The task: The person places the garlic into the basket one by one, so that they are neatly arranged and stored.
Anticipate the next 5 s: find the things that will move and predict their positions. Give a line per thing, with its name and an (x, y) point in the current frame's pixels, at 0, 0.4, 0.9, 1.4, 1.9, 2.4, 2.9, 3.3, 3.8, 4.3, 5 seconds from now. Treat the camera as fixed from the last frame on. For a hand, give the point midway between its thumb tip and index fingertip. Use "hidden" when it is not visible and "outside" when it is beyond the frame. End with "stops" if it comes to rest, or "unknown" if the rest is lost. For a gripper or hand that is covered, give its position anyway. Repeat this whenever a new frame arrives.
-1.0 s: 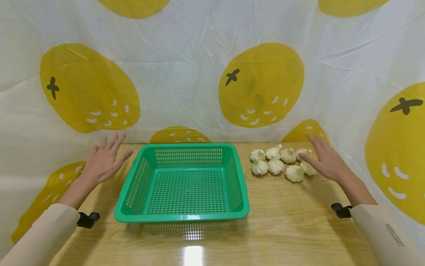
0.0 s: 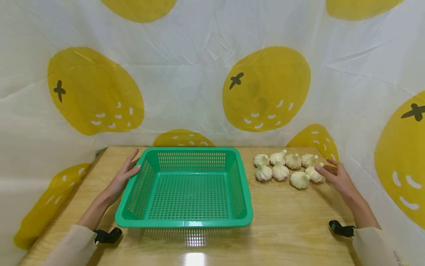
white garlic bulb: (314, 174) (314, 173) (314, 173) (314, 174) (315, 173) (316, 173) (319, 170) (321, 166) (317, 162) (310, 159) (298, 156)
left hand: (141, 158) (144, 158) (147, 158) (149, 158) (148, 155) stops
right hand: (329, 163) (325, 165) (323, 168) (317, 169) (318, 169) (319, 168) (322, 166) (324, 161) (321, 157) (315, 154) (303, 152)

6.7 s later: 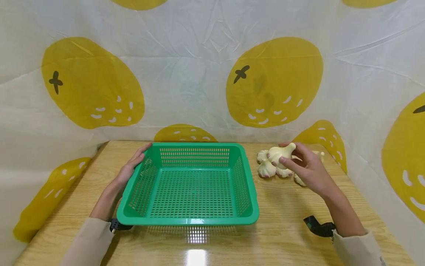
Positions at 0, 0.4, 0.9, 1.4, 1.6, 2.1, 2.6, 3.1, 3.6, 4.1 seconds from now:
white garlic bulb: (279, 156) (271, 157) (258, 155) (250, 152) (247, 150) (235, 148) (222, 146) (211, 145) (198, 146) (185, 148)
right hand: (285, 154) (277, 156) (262, 153) (255, 149) (250, 148) (238, 146) (223, 144) (211, 144) (198, 146) (187, 149)

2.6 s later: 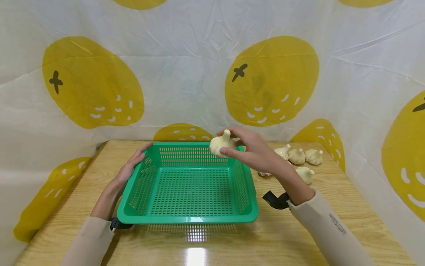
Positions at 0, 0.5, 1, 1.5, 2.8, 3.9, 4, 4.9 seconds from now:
white garlic bulb: (222, 146) (210, 144) (197, 146) (185, 148) (172, 152) (165, 156) (164, 156) (164, 163)
right hand: (222, 143) (211, 143) (198, 146) (186, 148) (171, 149) (164, 155) (163, 155) (164, 162)

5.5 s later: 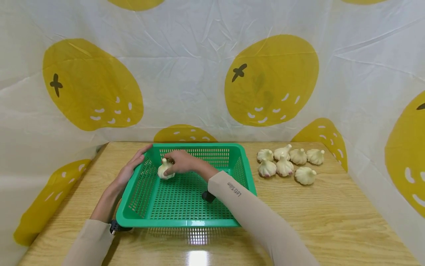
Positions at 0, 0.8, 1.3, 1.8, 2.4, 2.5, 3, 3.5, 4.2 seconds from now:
right hand: (166, 168) (166, 172) (165, 172) (165, 172) (165, 171) (165, 171) (167, 166) (168, 162) (167, 154)

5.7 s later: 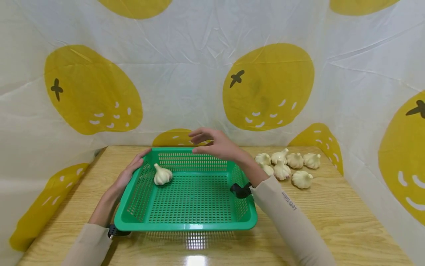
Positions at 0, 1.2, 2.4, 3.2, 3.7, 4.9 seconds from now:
white garlic bulb: (311, 160) (311, 160) (311, 160) (311, 160) (312, 161) (315, 168)
right hand: (194, 145) (268, 142) (325, 147) (328, 152) (322, 157) (322, 163)

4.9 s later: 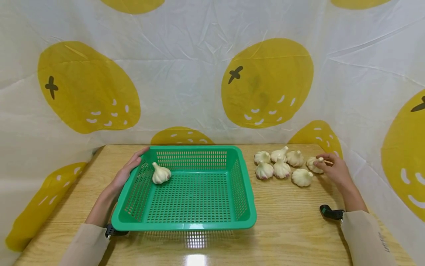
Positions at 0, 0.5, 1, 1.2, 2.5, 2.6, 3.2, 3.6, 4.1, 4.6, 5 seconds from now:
white garlic bulb: (315, 165) (317, 163) (317, 158) (317, 156) (311, 146) (309, 146) (303, 145) (300, 145) (294, 147) (289, 149) (284, 150)
right hand: (321, 160) (323, 160) (322, 154) (321, 152) (317, 142) (316, 142) (310, 141) (307, 142) (300, 144) (295, 144) (291, 146)

